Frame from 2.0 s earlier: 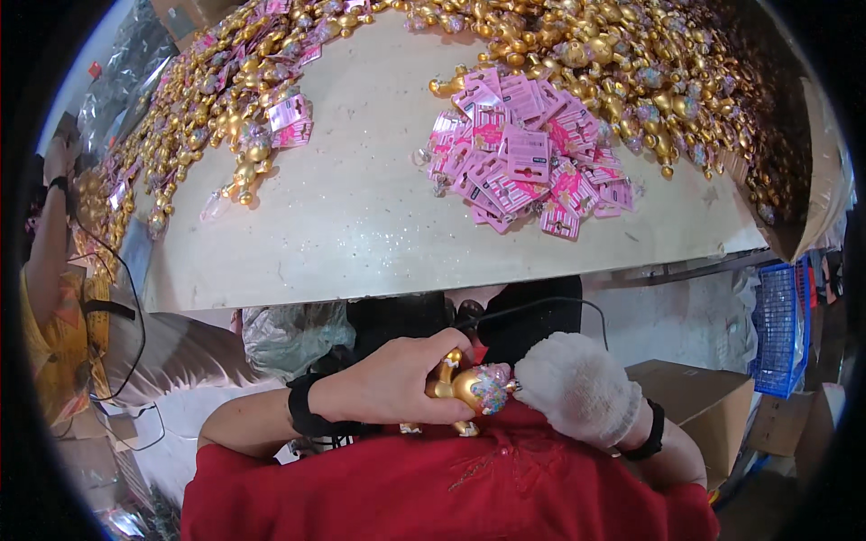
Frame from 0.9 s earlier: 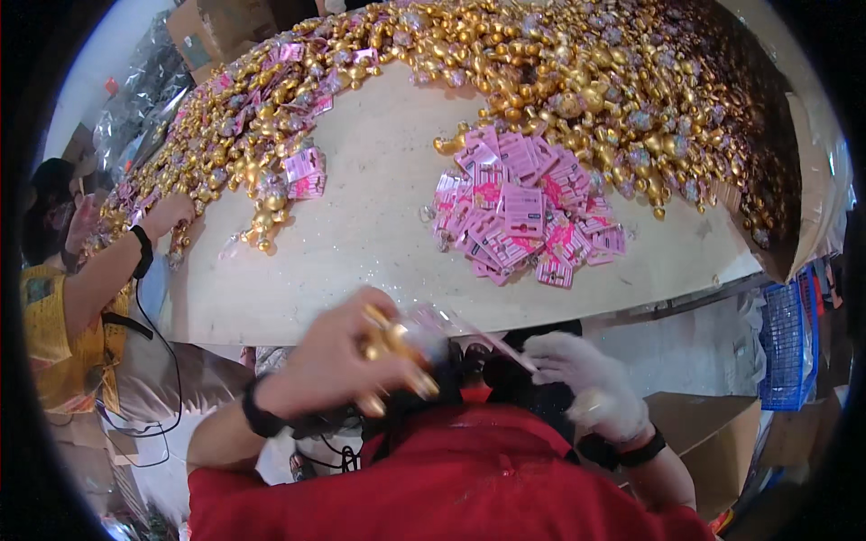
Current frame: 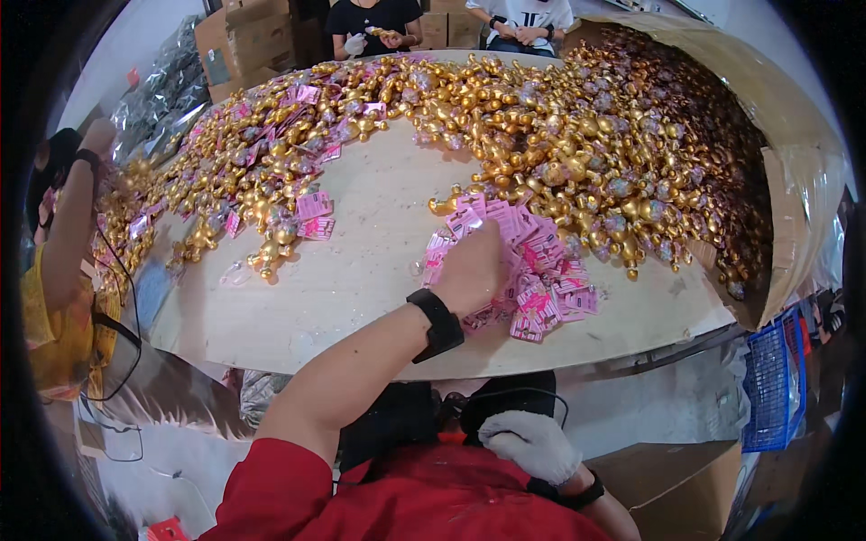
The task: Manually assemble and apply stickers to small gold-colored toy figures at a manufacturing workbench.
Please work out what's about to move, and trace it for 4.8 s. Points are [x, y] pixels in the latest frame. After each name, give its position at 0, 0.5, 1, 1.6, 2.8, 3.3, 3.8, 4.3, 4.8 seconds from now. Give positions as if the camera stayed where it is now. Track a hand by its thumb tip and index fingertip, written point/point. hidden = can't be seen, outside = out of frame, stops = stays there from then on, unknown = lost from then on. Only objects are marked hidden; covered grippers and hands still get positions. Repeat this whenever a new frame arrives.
gold toy figure: [449, 203] [449, 203] [449, 203] [449, 203] [449, 203] [449, 203] [449, 203] [442, 225] [437, 391]
pink card tag with keyring: hidden [498, 229] [503, 227] [527, 269] hidden hidden hidden hidden hidden
left hand: [506, 265]/[490, 245] [483, 230]/[476, 227] [484, 241]/[472, 236] [518, 278]/[506, 288] [532, 392]/[525, 383] [521, 371]/[506, 368] [443, 211]/[433, 198] [410, 241]/[406, 226] [438, 415]/[430, 374]
right hand: [494, 442]/[487, 432] [509, 261]/[517, 262] [525, 243]/[525, 230] [546, 277]/[540, 261] [496, 405]/[521, 331] [521, 375]/[520, 353] [531, 375]/[529, 365] [544, 360]/[535, 351] [472, 422]/[466, 416]

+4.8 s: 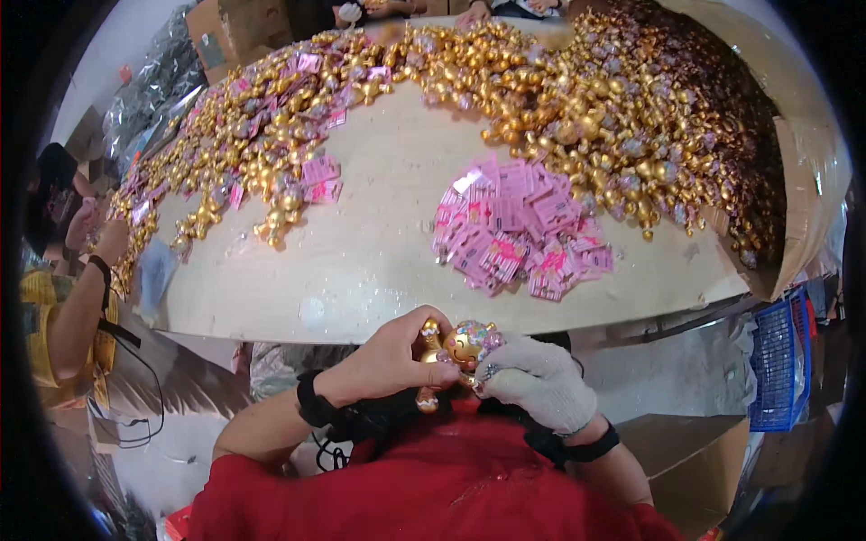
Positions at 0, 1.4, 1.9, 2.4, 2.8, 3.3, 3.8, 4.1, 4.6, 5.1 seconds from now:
gold toy figure: [453, 352] [461, 454] [462, 455] [461, 443] [251, 187] hidden hidden hidden hidden hidden
left hand: [455, 377]/[445, 335] [448, 467]/[448, 431] [449, 472]/[447, 435] [452, 457]/[450, 420] [276, 210]/[251, 170] [438, 248]/[433, 246] [441, 154]/[440, 161] [533, 307]/[532, 285] [543, 261]/[530, 252] [490, 107]/[476, 115]
right hand: [491, 383]/[484, 377] [490, 456]/[496, 454] [491, 457]/[497, 453] [495, 451]/[494, 436] [554, 400]/[541, 374] [507, 427]/[503, 410] [528, 346]/[526, 312] [501, 328]/[528, 234] [541, 307]/[544, 296] [596, 328]/[589, 334]

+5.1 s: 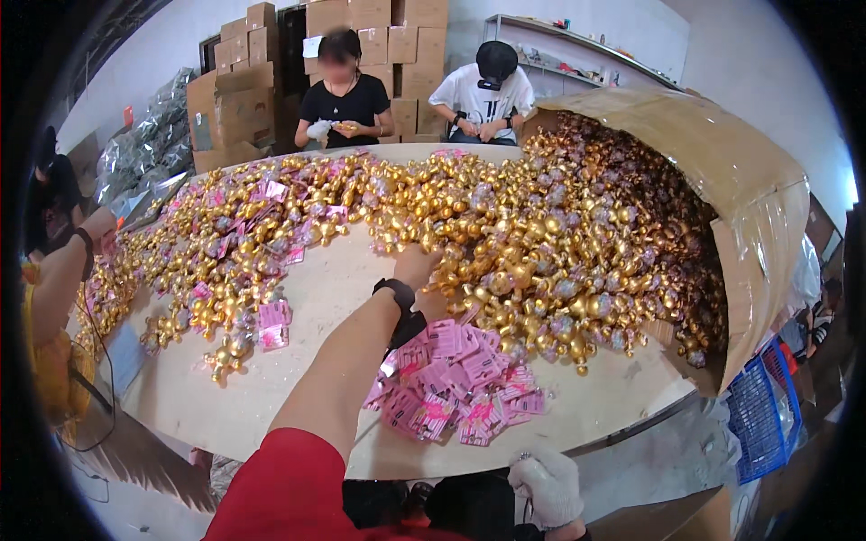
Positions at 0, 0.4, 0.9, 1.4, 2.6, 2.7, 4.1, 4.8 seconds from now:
gold toy figure: hidden [426, 290] [396, 462] outside outside outside hidden hidden
left hand: [437, 255]/[425, 261] [400, 302]/[404, 291] [401, 487]/[400, 453] outside/[377, 535] outside outside [347, 377]/[343, 370] [449, 492]/[452, 479]
right hand: [520, 468]/[514, 473] [506, 455]/[498, 451] [416, 506]/[411, 499] outside outside outside outside/[447, 536] [422, 510]/[447, 441]

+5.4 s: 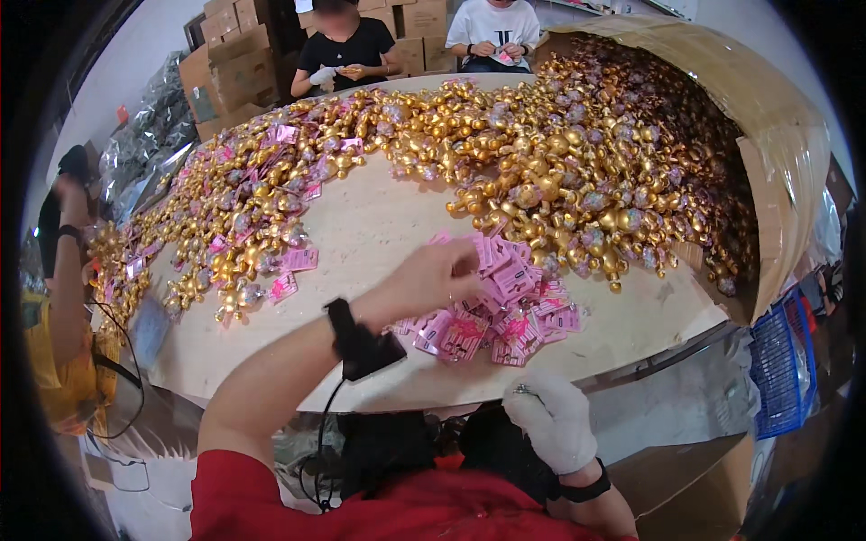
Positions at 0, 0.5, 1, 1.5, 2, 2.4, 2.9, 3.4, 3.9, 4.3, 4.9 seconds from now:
gold toy figure: hidden hidden hidden [541, 250] [423, 252] [428, 478] [437, 492] [448, 502] [451, 501] [265, 326] hidden
pink card tag with keyring: hidden hidden hidden hidden hidden hidden hidden hidden hidden [311, 303] [237, 224]
pile of pink card tags: [494, 300] [473, 306] [465, 305] stops
left hand: [479, 293]/[472, 271] [468, 319]/[480, 276] [517, 245]/[510, 233] [528, 260]/[538, 235] [439, 226]/[440, 211] [435, 498]/[438, 459] [438, 513]/[442, 478] [445, 518]/[448, 489] [450, 518]/[453, 489] [272, 322]/[259, 295] [411, 301]/[397, 289]
right hand: [516, 402]/[514, 397] [526, 377]/[524, 373] [519, 361]/[517, 353] [512, 365]/[514, 355] [549, 347]/[534, 347] [490, 475]/[493, 468] [474, 502]/[478, 497] [484, 512]/[484, 507] [467, 508]/[481, 505] [532, 437]/[516, 419] [486, 467]/[482, 462]

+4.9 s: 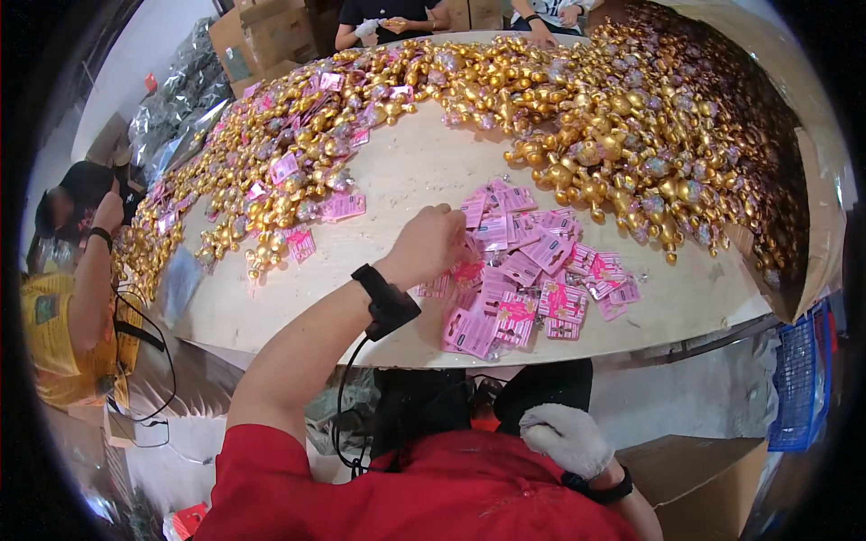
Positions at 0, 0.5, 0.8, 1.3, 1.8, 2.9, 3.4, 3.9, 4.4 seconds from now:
gold toy figure: hidden hidden hidden hidden [658, 223] [658, 223] [666, 232] [632, 225] [492, 337]
pink card tag with keyring: [463, 257] [453, 197] [458, 254] [502, 332] hidden hidden hidden hidden hidden
left hand: [469, 252]/[455, 238] [436, 184]/[425, 191] [440, 238]/[432, 245] [491, 327]/[482, 329] [510, 375]/[492, 360] [609, 349]/[586, 346] [653, 234]/[678, 223] [614, 198]/[624, 201] [472, 301]/[493, 289]
right hand: [530, 435]/[526, 429] [509, 408]/[499, 403] [495, 310]/[481, 309] [507, 344]/[505, 326] [504, 384]/[505, 376] [593, 375]/[601, 363] [628, 380]/[627, 371] [640, 376]/[638, 365] [541, 400]/[549, 385]

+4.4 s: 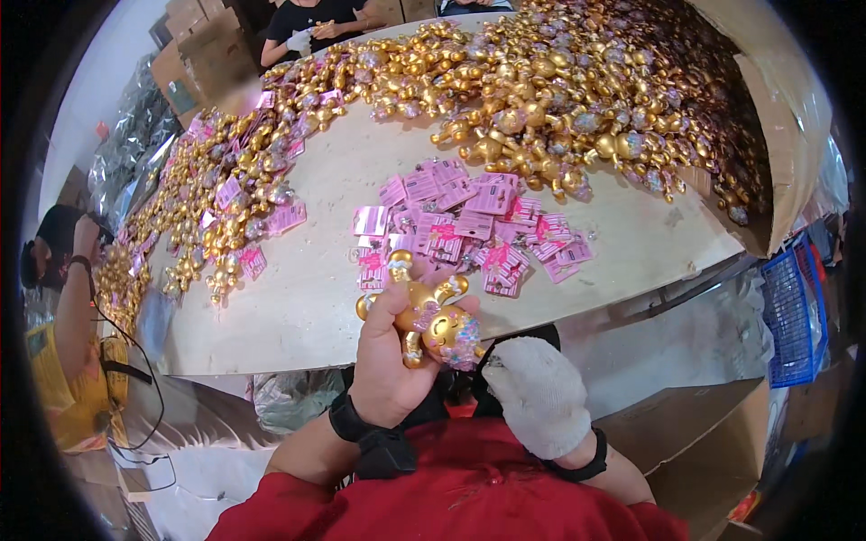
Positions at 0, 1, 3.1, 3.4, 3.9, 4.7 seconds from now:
pink card tag with keyring: [568, 258] [568, 258] [590, 200] [579, 242] [556, 309] hidden
left hand: [398, 284]/[421, 270] [436, 316]/[438, 270] [590, 220]/[575, 159] [572, 281]/[590, 220] [547, 262]/[537, 265] [570, 282]/[565, 262]
right hand: [490, 374]/[496, 358] [482, 375]/[489, 367] [599, 247]/[587, 232] [580, 237]/[565, 232] [557, 285]/[548, 265] [551, 299]/[557, 263]

